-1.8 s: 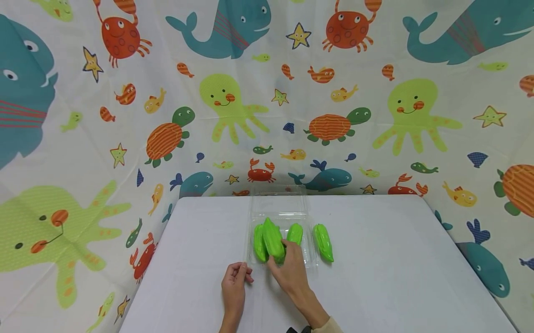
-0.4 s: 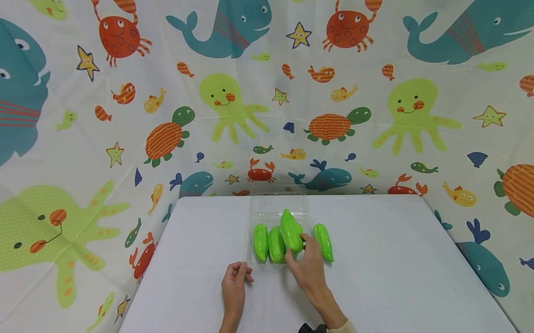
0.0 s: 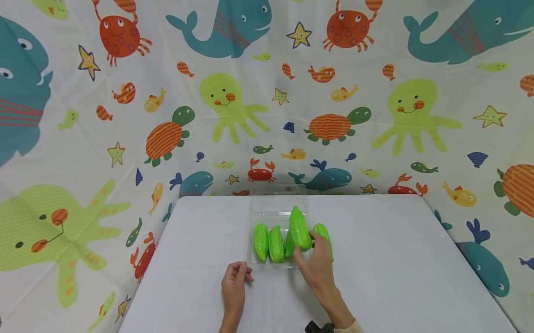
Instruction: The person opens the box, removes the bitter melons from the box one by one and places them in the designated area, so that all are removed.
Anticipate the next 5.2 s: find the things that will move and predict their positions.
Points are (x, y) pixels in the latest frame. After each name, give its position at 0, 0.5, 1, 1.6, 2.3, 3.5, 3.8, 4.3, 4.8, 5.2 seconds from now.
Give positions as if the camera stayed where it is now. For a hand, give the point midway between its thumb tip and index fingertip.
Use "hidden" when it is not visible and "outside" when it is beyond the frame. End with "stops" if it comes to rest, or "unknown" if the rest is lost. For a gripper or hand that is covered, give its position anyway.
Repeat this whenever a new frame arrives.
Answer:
green bitter melon: (300, 229) (309, 227) (320, 227) (332, 226) (339, 229) (342, 235) (341, 237) stops
right hand: (299, 242) (310, 240) (321, 239) (332, 239) (339, 242) (344, 248) stops

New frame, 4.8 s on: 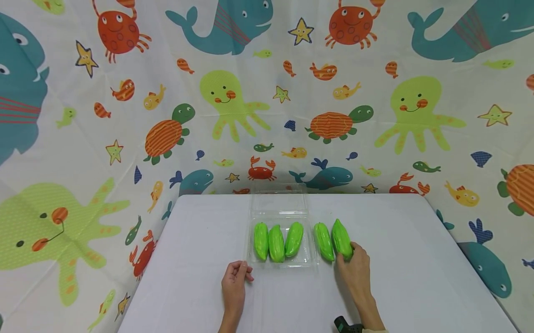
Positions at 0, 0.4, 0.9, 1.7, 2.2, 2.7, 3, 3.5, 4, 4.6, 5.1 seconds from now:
right hand: (344, 251) (344, 250) (343, 250) (346, 251) (345, 247) (345, 244) (342, 243) (333, 241) (326, 240) (317, 240) (308, 243)

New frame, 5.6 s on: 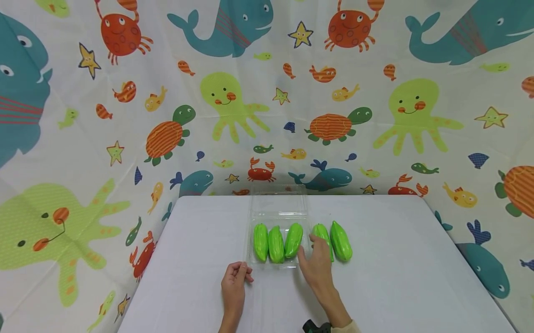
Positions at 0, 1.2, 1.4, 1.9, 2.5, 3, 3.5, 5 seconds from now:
right hand: (301, 243) (293, 243) (291, 245) (287, 246) (288, 247) (292, 248) (292, 247) (294, 241)

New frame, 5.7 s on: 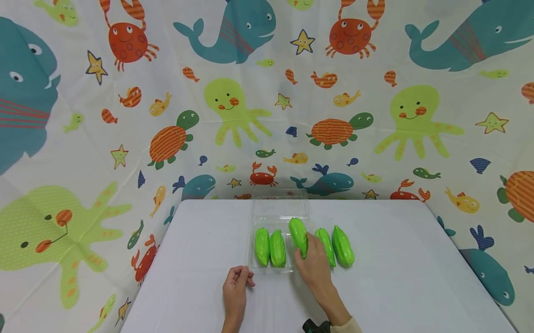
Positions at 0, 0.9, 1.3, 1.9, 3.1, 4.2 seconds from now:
green bitter melon: (299, 237) (306, 235) (308, 235) (313, 237) (323, 241) (337, 240)
right hand: (299, 243) (306, 242) (308, 241) (314, 243) (324, 247) (338, 246)

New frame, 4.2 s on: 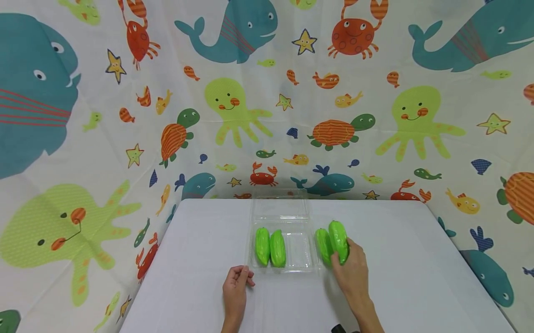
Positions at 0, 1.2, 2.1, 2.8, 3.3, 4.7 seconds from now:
green bitter melon: (339, 241) (356, 242) (361, 246) (362, 248) stops
right hand: (340, 248) (357, 250) (362, 253) (364, 256) stops

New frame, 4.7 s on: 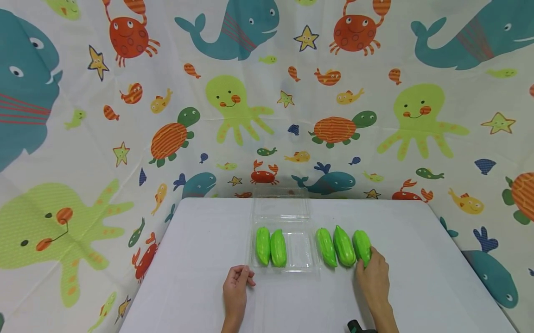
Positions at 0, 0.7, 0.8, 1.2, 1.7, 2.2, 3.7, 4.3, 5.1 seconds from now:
right hand: (366, 257) (365, 256) (365, 256) (367, 253) (364, 251) (359, 251) (340, 247) (326, 247) (307, 244)

